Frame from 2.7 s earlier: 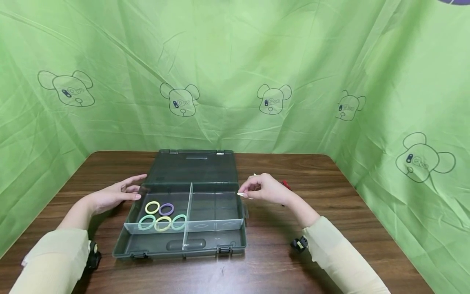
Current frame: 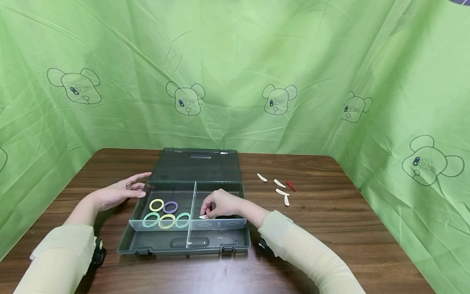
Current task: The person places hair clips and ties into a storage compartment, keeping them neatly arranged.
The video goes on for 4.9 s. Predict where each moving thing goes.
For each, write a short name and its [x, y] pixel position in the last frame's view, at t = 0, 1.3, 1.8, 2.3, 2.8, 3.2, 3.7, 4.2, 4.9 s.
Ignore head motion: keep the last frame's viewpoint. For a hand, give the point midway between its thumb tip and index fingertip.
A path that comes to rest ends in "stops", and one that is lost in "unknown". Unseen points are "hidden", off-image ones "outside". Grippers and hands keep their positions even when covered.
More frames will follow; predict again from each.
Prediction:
right hand: [202, 219] [216, 208] [239, 200] [263, 195] [278, 195] [285, 199] stops

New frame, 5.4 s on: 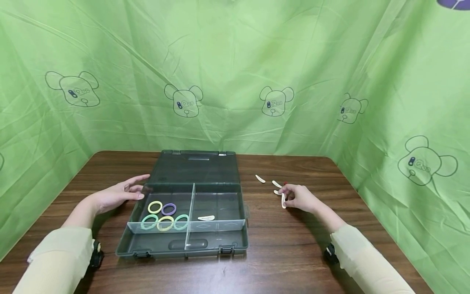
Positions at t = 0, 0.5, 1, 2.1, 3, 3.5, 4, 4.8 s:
white snap hair clip: [283, 201] [282, 200] [280, 198] [271, 184] [242, 179] [224, 186] [212, 197] [206, 209]
right hand: [282, 201] [282, 201] [280, 200] [269, 183] [240, 177] [221, 185] [208, 197] [202, 209]

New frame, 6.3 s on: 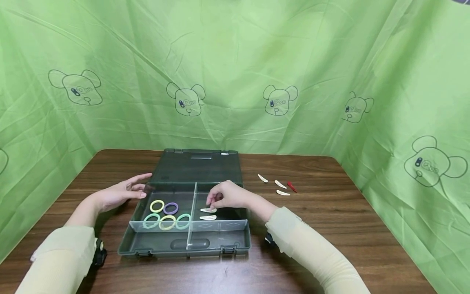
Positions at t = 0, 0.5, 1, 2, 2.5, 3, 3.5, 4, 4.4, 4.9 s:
right hand: [207, 208] [220, 201] [238, 195] [270, 189] [278, 188] [282, 190] [280, 193] stops

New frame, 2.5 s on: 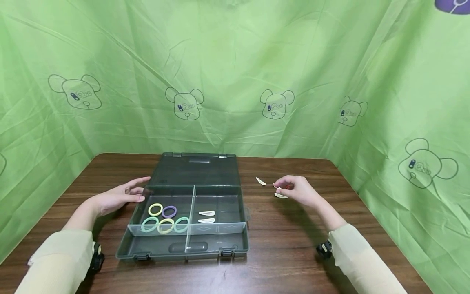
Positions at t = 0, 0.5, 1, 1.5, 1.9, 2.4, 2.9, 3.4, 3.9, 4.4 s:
white snap hair clip: [281, 195] [281, 195] [281, 195] [279, 195] [278, 195] [277, 196] [276, 196] [273, 192] [267, 185] [258, 178]
right hand: [275, 190] [280, 192] [278, 195] [277, 196] [277, 196] [276, 197] [274, 197] [272, 194] [267, 186] [256, 180]

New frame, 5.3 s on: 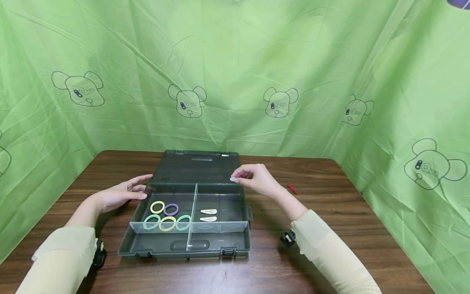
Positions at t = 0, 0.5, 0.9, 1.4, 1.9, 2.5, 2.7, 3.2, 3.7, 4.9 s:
white snap hair clip: [234, 180] [220, 185] [212, 193] [209, 201] stops
right hand: [232, 180] [217, 185] [209, 194] [206, 202] [205, 204] [204, 205] [204, 205] [204, 207] [211, 203] [244, 185]

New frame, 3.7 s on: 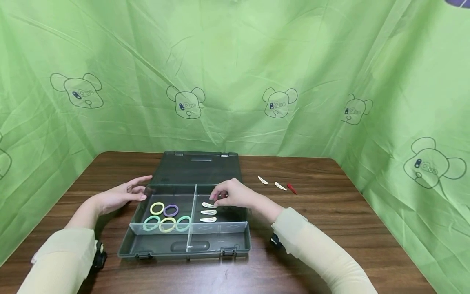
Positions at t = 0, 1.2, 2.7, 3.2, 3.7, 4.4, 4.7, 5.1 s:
right hand: [211, 203] [243, 186] [264, 175] [261, 176] [262, 180] stops

